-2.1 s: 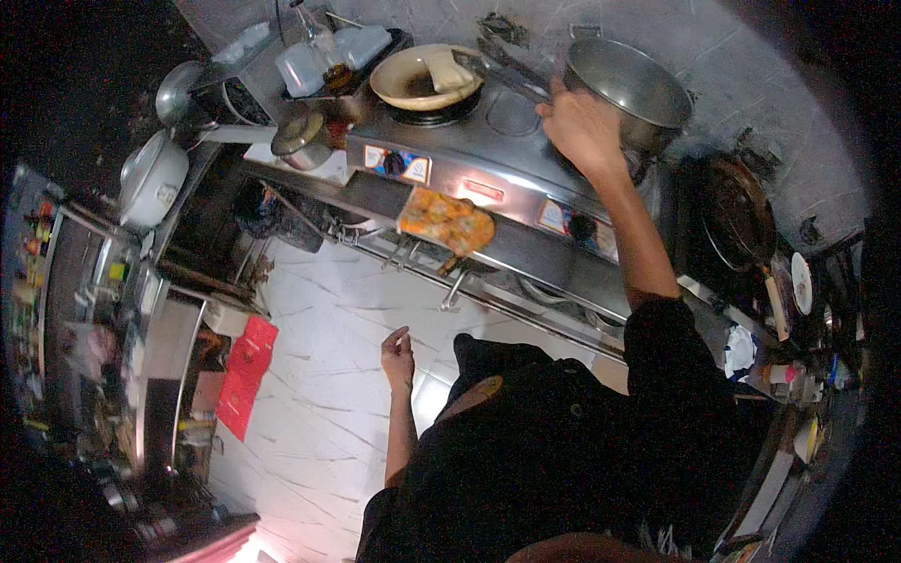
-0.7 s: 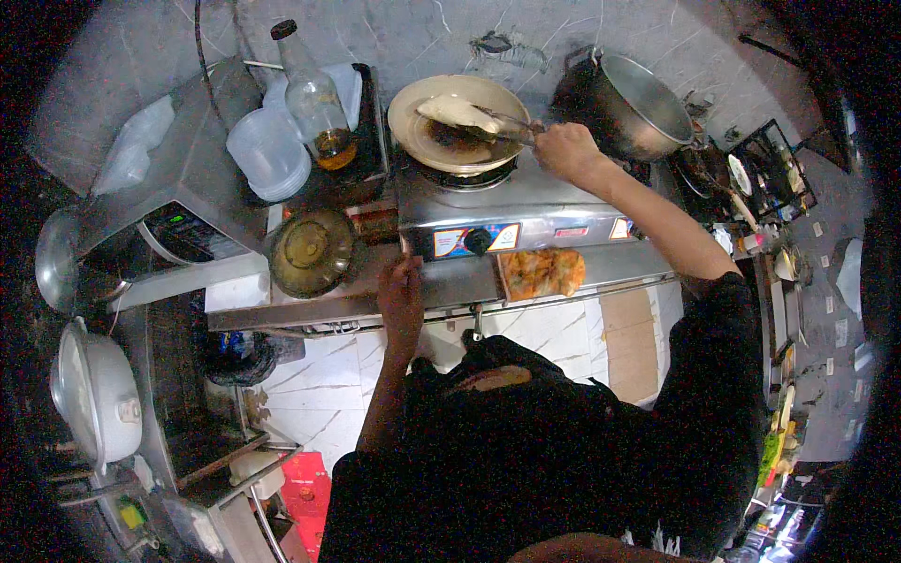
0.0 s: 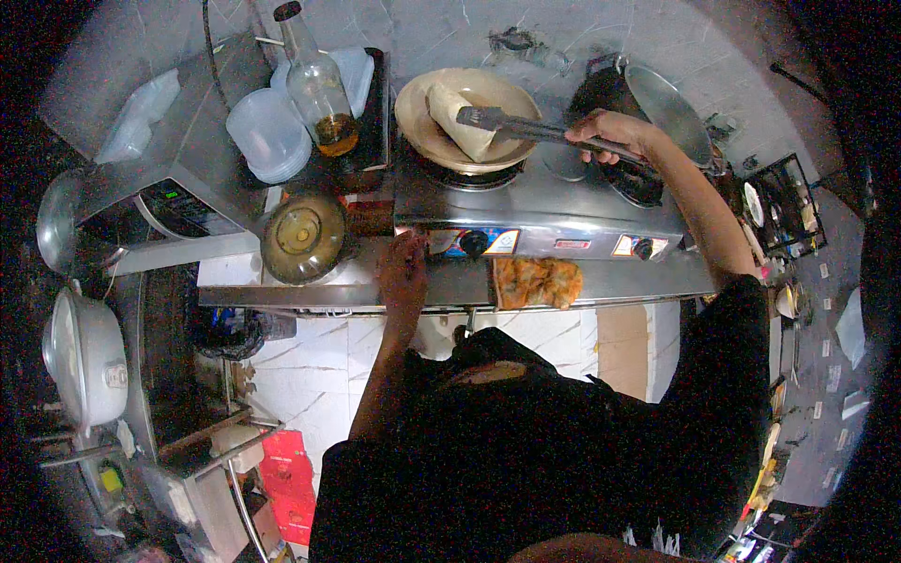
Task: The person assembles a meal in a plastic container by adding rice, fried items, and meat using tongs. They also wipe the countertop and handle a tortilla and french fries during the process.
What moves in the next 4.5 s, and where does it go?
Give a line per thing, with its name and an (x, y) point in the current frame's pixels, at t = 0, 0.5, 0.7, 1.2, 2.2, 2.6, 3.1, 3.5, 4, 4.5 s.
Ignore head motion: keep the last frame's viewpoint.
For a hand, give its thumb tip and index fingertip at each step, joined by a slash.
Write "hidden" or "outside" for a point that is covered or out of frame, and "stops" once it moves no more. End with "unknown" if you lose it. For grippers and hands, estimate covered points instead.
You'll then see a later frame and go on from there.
metal tongs: (535, 129) (528, 123) (533, 123) (543, 128) (525, 121) (517, 153) (550, 379) (518, 467) (502, 467) (522, 469)
left hand: (420, 250)/(419, 240) (408, 258)/(410, 249) (405, 257)/(407, 248) (412, 254)/(414, 244) (411, 267)/(413, 256) (453, 268)/(449, 258) (465, 250)/(443, 252) (460, 231)/(422, 227) (458, 231)/(416, 234) (471, 383)/(478, 373)
right hand: (565, 132)/(573, 144) (563, 133)/(567, 141) (566, 132)/(570, 141) (579, 137)/(583, 148) (557, 142)/(563, 139) (556, 199)/(566, 160) (547, 422)/(563, 403) (514, 488)/(522, 481) (501, 486)/(506, 481) (513, 491)/(515, 490)

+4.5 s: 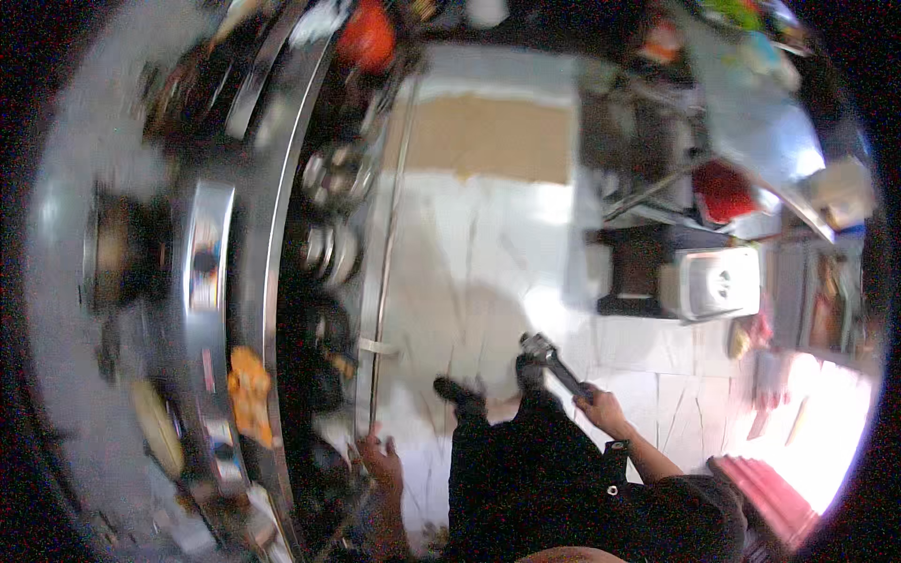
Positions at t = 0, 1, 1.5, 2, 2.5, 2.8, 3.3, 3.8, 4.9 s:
metal tongs: (556, 369) (590, 71) outside outside outside outside outside outside outside
right hand: (575, 397)/(584, 381) (602, 97)/(612, 108) outside outside outside outside outside outside outside

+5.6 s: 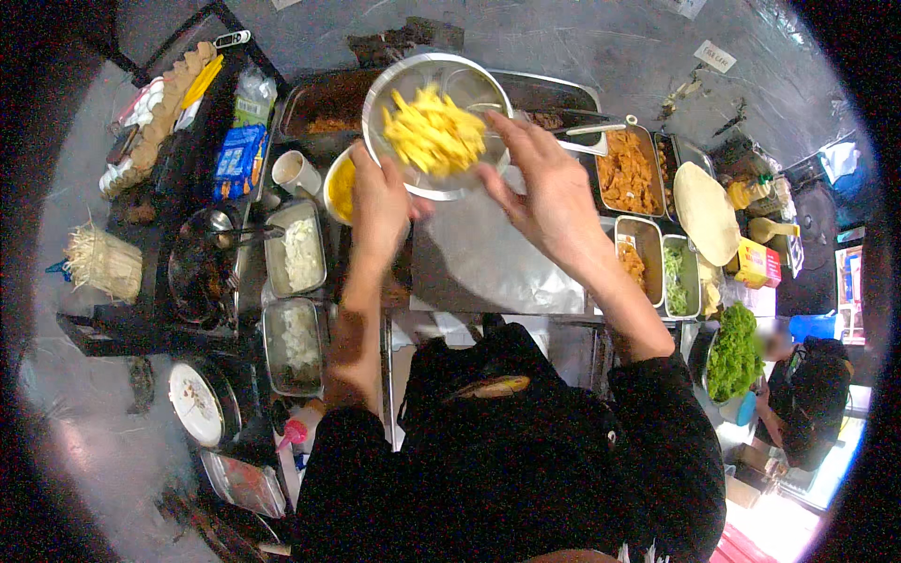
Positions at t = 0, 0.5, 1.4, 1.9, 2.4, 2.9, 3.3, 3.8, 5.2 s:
metal strainer of fries: (436, 127) (469, 278) (417, 309) (409, 314) (418, 313) (411, 313) (415, 308) (462, 272) (435, 290)
handful of french fries: hidden (456, 277) (473, 236) (487, 240) (488, 241) (472, 240) (477, 230) (460, 251) hidden
left hand: (385, 152)/(376, 145) (433, 303)/(420, 287) (383, 342)/(373, 325) (376, 350)/(357, 330) (381, 345)/(368, 330) (376, 346)/(363, 328) (379, 339)/(364, 320) (424, 295)/(418, 283) (399, 316)/(394, 304)
right hand: (486, 177)/(500, 119) (458, 303)/(470, 268) (483, 254)/(478, 223) (515, 261)/(509, 217) (499, 271)/(506, 210) (470, 263)/(471, 228) (480, 242)/(476, 218) (466, 266)/(459, 231) (481, 217)/(483, 206)

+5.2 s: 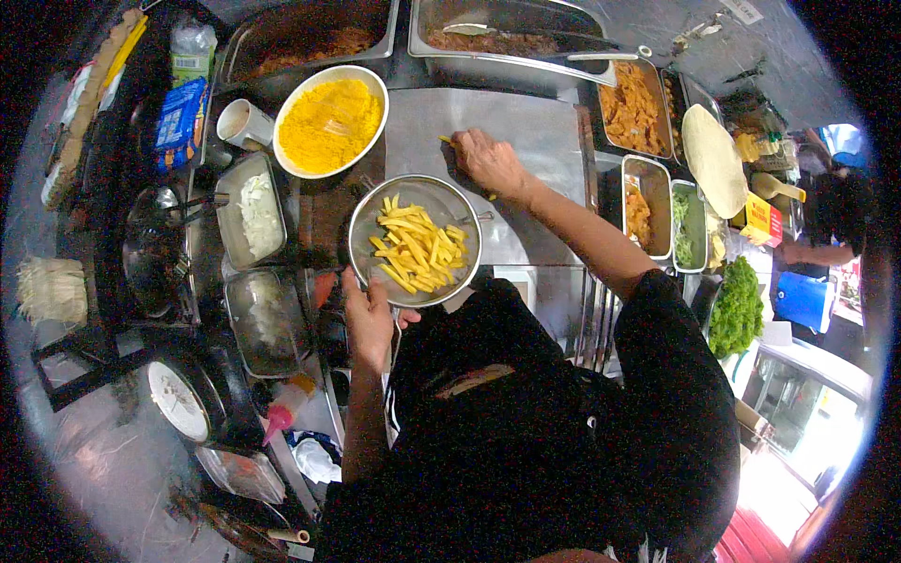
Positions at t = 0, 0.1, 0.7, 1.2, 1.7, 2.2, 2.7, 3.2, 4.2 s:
metal strainer of fries: (414, 241) (416, 239) (413, 246) (417, 240) (404, 148) (278, 36) (285, 38) (287, 40) (295, 26)
left hand: (374, 276)/(367, 262) (376, 276)/(369, 260) (375, 282)/(367, 266) (380, 277)/(373, 263) (328, 180)/(334, 168) (252, 67)/(262, 60) (259, 68)/(256, 70) (260, 67)/(249, 73) (563, 160)/(516, 100)
right hand: (462, 151)/(464, 139) (469, 140)/(469, 127) (492, 188)/(477, 157) (488, 166)/(484, 157) (539, 142)/(542, 136) (557, 170)/(560, 168) (540, 167)/(533, 149) (537, 166)/(529, 149) (542, 112)/(500, 88)

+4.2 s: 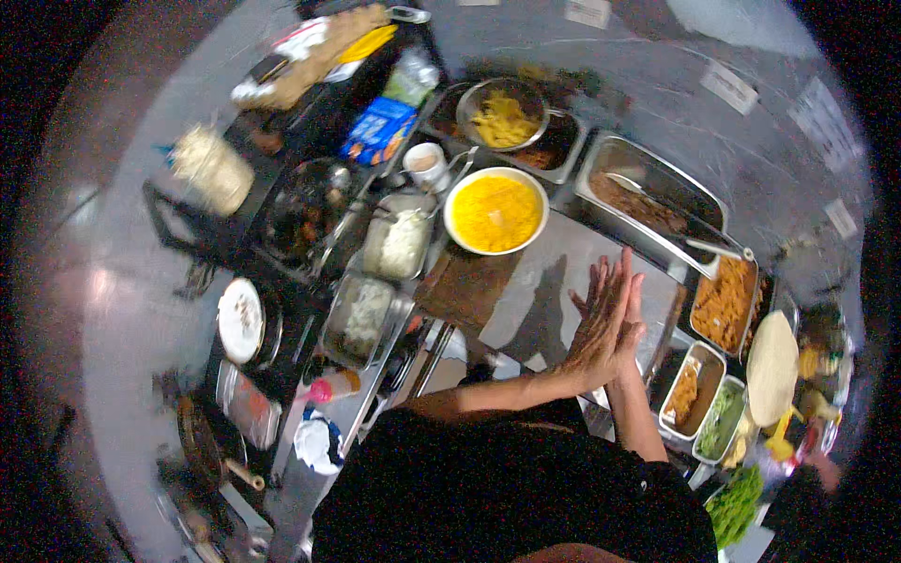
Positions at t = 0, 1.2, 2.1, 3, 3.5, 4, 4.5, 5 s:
squeeze bottle with pink cap: (335, 386) (361, 409) (606, 292) (653, 372) (653, 335) (558, 377) (336, 397) (332, 391)
left hand: (638, 328)/(628, 270) (339, 436)/(325, 427) (411, 409)/(405, 392) (527, 394)/(539, 389) (530, 401)/(540, 397) (567, 394)/(545, 348) (348, 391)/(331, 382) (485, 352)/(495, 329)
right hand: (642, 287)/(623, 253) (367, 427)/(360, 385) (624, 293)/(615, 265) (643, 383)/(660, 352) (665, 344)/(676, 314) (550, 383)/(579, 345) (509, 375)/(514, 341) (567, 282)/(577, 253)

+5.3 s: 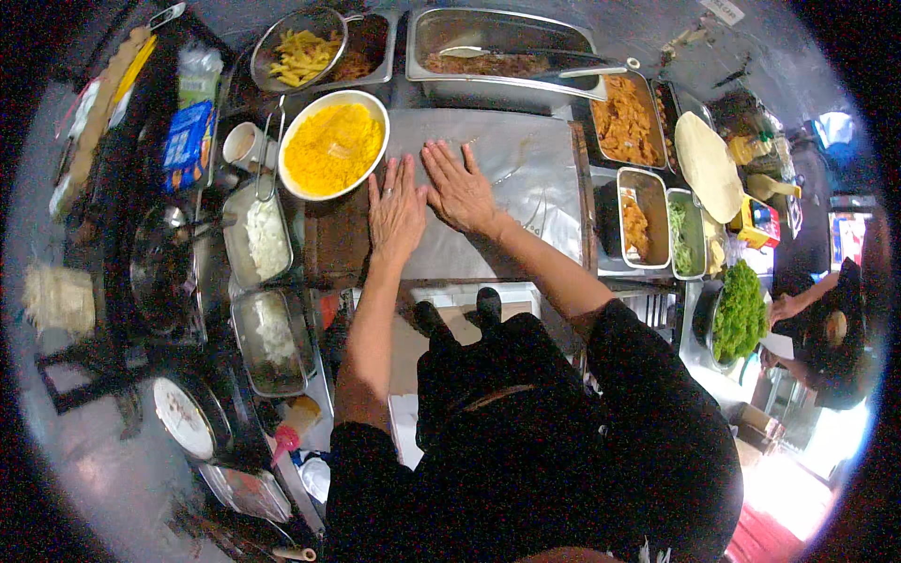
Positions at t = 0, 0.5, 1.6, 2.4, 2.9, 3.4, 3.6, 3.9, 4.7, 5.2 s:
left hand: (421, 187)/(408, 156) (424, 203)/(410, 170) (405, 216)/(402, 184) (418, 276)/(403, 244) (418, 275)/(404, 248) (395, 253)/(385, 223) (400, 221)/(397, 191) (403, 221)/(400, 191) (390, 210)/(395, 186) (390, 215)/(397, 186)
right hand: (425, 187)/(428, 150) (423, 172)/(427, 139) (425, 248)/(433, 210) (403, 166)/(400, 129) (416, 257)/(399, 223) (400, 191)/(399, 159) (417, 170)/(420, 137) (540, 147)/(559, 126) (402, 232)/(412, 196) (405, 234)/(419, 198)

